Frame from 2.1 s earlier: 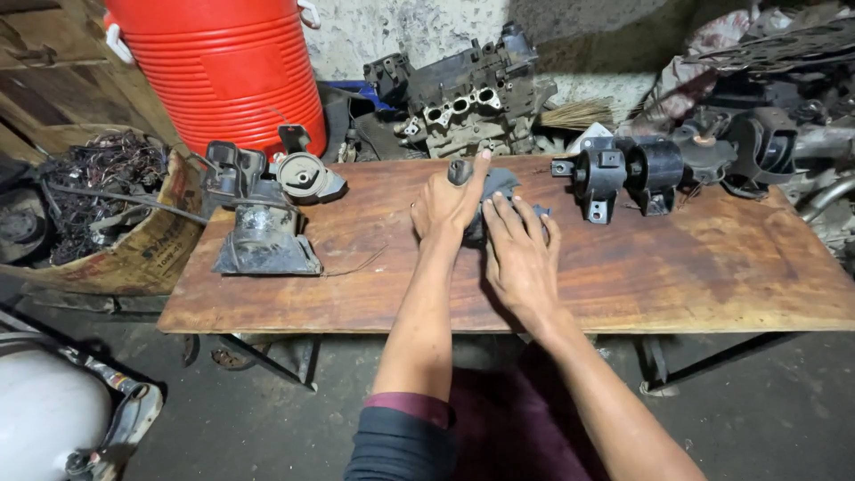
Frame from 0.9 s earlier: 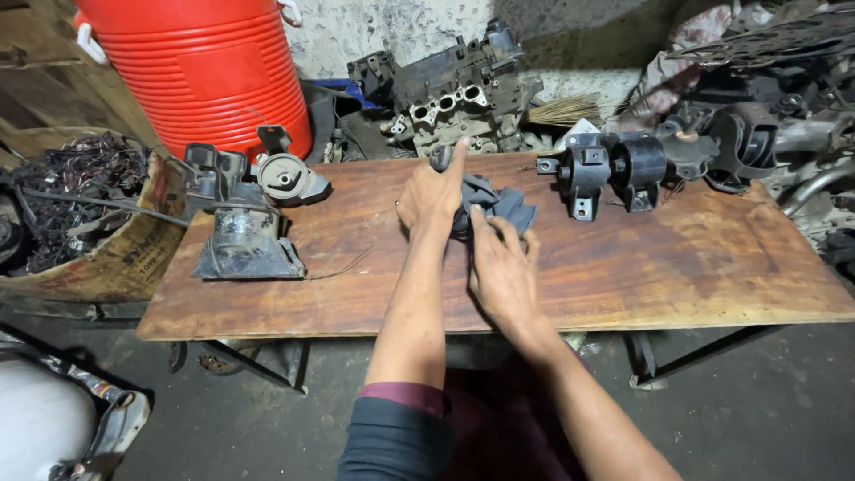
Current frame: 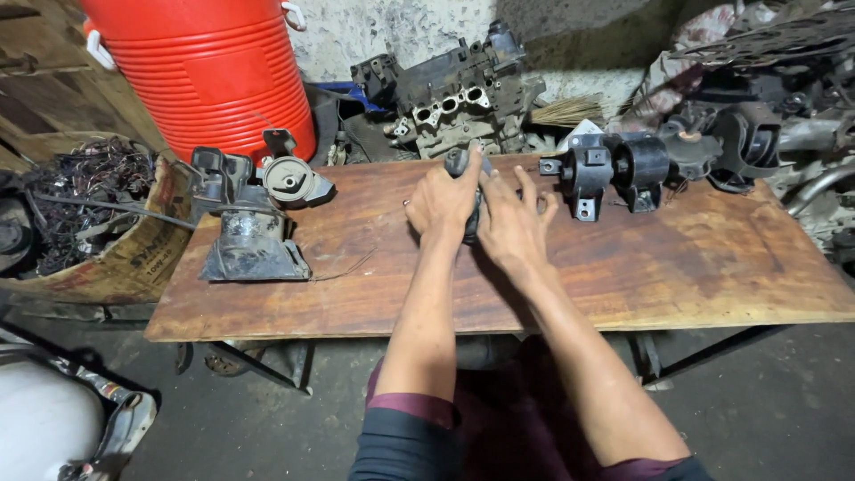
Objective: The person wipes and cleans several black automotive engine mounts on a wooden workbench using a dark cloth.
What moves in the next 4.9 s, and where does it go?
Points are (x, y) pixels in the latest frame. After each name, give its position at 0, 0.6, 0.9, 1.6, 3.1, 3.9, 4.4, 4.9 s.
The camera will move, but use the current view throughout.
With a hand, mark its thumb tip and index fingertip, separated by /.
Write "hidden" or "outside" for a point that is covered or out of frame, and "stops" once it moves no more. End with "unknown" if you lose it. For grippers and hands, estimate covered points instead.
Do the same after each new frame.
dark grey cloth: (493, 184) (507, 211) (498, 236) (504, 187) (569, 241) (568, 231) (521, 245) (507, 196)
left hand: (482, 153)/(461, 186) (472, 150)/(453, 182) (472, 155)/(452, 178) (488, 163)/(466, 178) (480, 175)/(459, 191) (480, 171)/(462, 189) (491, 171)/(468, 185) (462, 161)/(450, 182)
right hand: (486, 206)/(482, 178) (490, 258)/(483, 220) (503, 251)/(495, 228) (496, 213)/(495, 184) (501, 204)/(495, 191) (503, 207)/(491, 186) (505, 221)/(506, 204) (505, 229)/(484, 193)

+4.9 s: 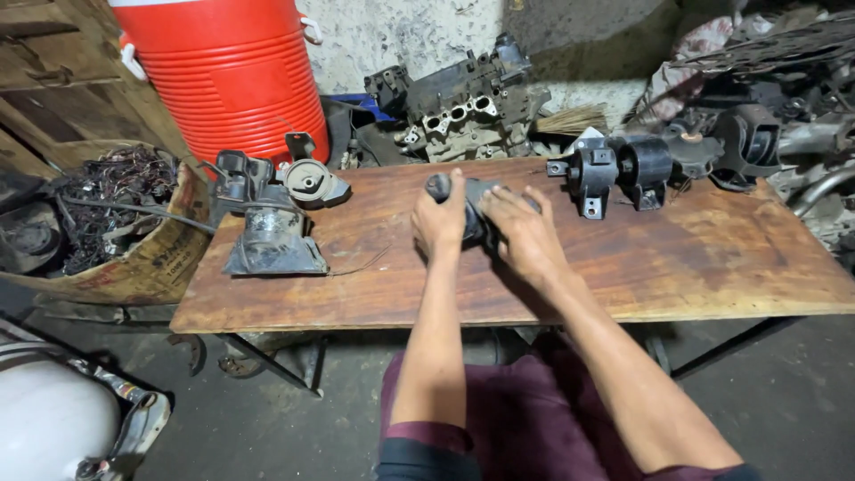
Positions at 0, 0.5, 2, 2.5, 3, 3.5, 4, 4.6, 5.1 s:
black cylindrical engine mount: (472, 216) (475, 231) (466, 231) (457, 233) (463, 232) (464, 231) (466, 226) (460, 226) (460, 232)
dark grey cloth: (505, 207) (556, 242) (510, 240) (490, 247) (495, 249) (509, 242) (512, 245) (503, 261) (514, 237)
left hand: (461, 174)/(450, 194) (471, 188)/(452, 211) (458, 188)/(446, 207) (457, 194)/(440, 209) (461, 191)/(445, 205) (463, 191)/(444, 203) (461, 188)/(439, 201) stops
right hand: (504, 239)/(483, 205) (575, 247)/(588, 216) (495, 280)/(490, 239) (464, 276)/(473, 220) (468, 286)/(476, 228) (453, 278)/(473, 223) (460, 305)/(480, 256) (453, 231)/(470, 199) (460, 278)/(468, 234)

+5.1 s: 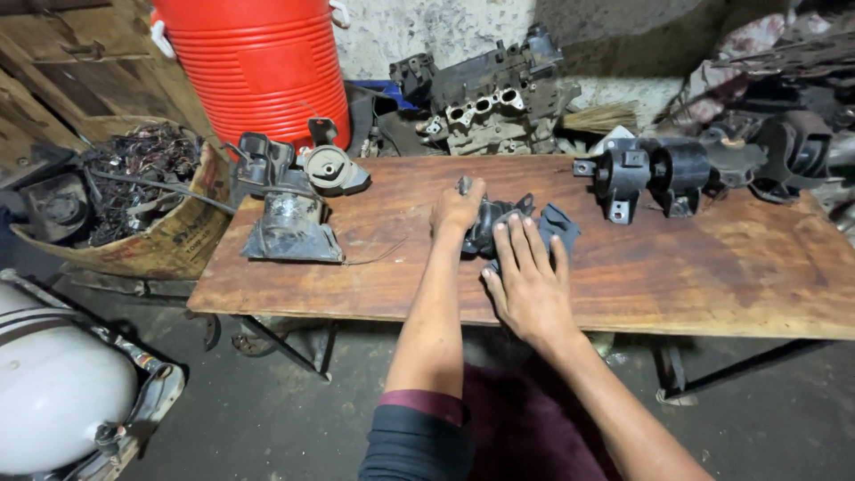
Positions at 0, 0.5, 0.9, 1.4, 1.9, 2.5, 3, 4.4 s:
black cylindrical engine mount: (485, 224) (493, 214) (496, 213) (506, 205) (502, 213) (503, 223) (500, 217) (511, 214)
dark grey cloth: (545, 232) (538, 235) (562, 233) (549, 207) (531, 209) (512, 191) (514, 228) (553, 240)
left hand: (482, 182)/(463, 196) (505, 185)/(490, 229) (497, 190)/(471, 214) (500, 173)/(465, 187) (512, 194)/(506, 180) (497, 192)/(496, 171) (504, 181)/(506, 188) (505, 183)/(503, 191)
right hand: (486, 272)/(497, 227) (529, 264)/(520, 232) (585, 229)/(591, 223) (553, 198)/(556, 175) (518, 198)/(525, 173) (514, 185)/(512, 170) (511, 232)/(514, 210) (569, 243)/(572, 233)

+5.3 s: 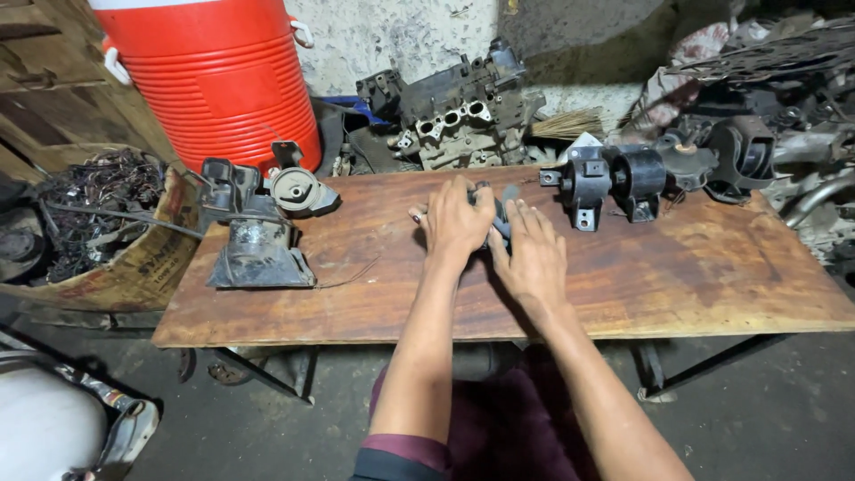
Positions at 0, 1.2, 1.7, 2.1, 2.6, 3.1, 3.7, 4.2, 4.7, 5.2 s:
black cylindrical engine mount: (486, 218) (484, 233) (480, 226) (481, 222) (475, 226) (477, 224) (477, 227) (476, 231) (472, 224) (453, 224)
dark grey cloth: (504, 220) (505, 234) (540, 243) (533, 219) (504, 220) (507, 200) (507, 233) (510, 217) (526, 247) (504, 222)
left hand: (485, 192)/(475, 197) (482, 188)/(472, 196) (484, 185)/(462, 197) (484, 168)/(472, 185) (485, 165)/(472, 193) (489, 191)/(475, 189) (478, 199)/(461, 201) (476, 194)/(463, 201) (470, 189)/(460, 196) (453, 192)/(444, 202)
right hand: (492, 235)/(509, 204) (508, 273)/(506, 224) (533, 254)/(549, 224) (531, 220)/(536, 196) (498, 230)/(496, 209) (493, 198)/(494, 184) (491, 246)/(497, 210) (501, 253)/(501, 237) (545, 241)/(544, 240) (459, 213)/(495, 196)

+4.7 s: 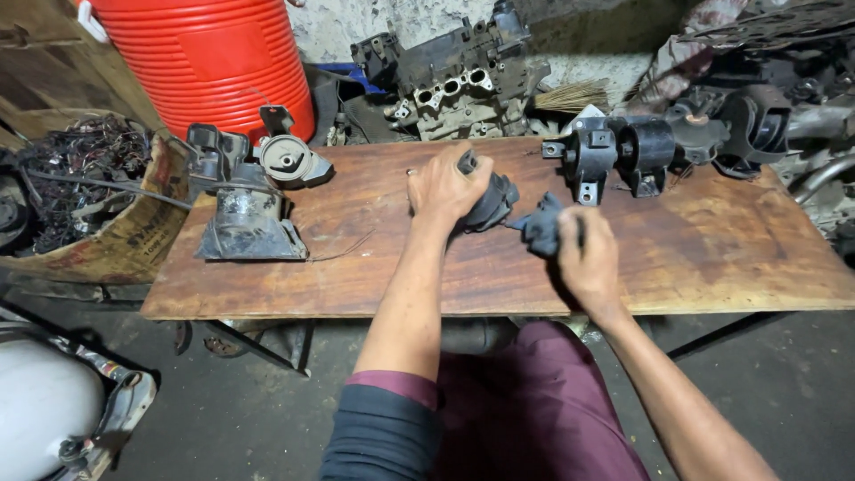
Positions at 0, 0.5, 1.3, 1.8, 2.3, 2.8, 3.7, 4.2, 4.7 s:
black cylindrical engine mount: (486, 199) (467, 199) (471, 199) (466, 193) (471, 190) (467, 196) (468, 199) (463, 205) (474, 214)
dark grey cloth: (541, 224) (522, 197) (510, 223) (508, 210) (533, 211) (533, 215) (524, 226) (518, 230) (530, 221)
left hand: (485, 162)/(474, 170) (468, 164)/(457, 175) (458, 167)/(451, 179) (452, 167)/(449, 178) (461, 169)/(456, 175) (458, 167)/(450, 177) (470, 153)/(459, 173) (455, 160)/(442, 180) (496, 167)/(463, 188)
right hand: (563, 218)/(561, 218) (476, 187)/(513, 169) (525, 212)/(523, 205) (510, 198)/(528, 175) (445, 176)/(510, 132) (440, 219)/(479, 168) (444, 239)/(471, 193) (445, 260)/(475, 221) (487, 199)/(517, 171)

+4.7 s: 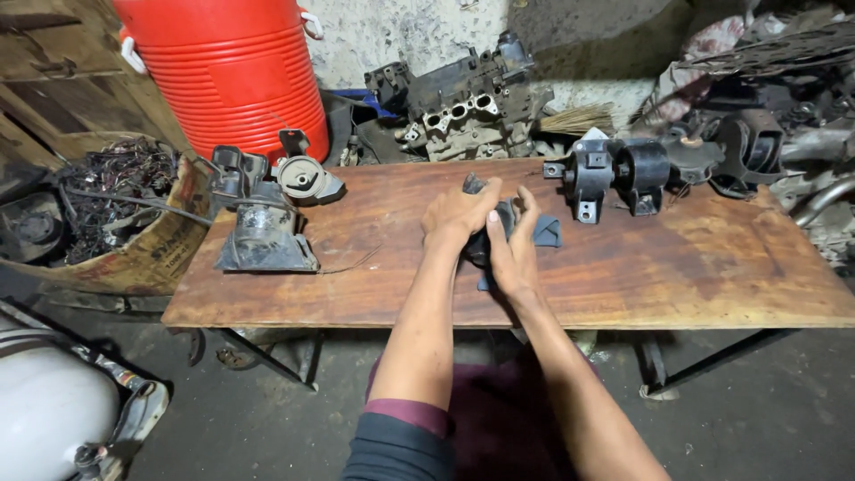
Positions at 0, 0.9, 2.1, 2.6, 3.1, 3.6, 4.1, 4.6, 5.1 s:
dark grey cloth: (534, 234) (520, 238) (494, 259) (492, 258) (501, 243) (496, 250) (526, 252) (539, 260) (550, 245)
left hand: (501, 183)/(471, 203) (484, 158)/(479, 171) (488, 175)/(478, 202) (487, 172)/(468, 207) (487, 177)/(473, 217) (485, 172)/(462, 200) (503, 175)/(485, 206) (510, 180)/(493, 179) (508, 179)/(487, 198)
right hand: (493, 214)/(522, 187) (545, 203)/(569, 188) (495, 216)/(501, 203) (496, 224)/(499, 207) (501, 240)/(498, 213) (503, 219)/(503, 202) (485, 270)/(481, 251) (566, 239)/(571, 225) (567, 211)/(572, 195)

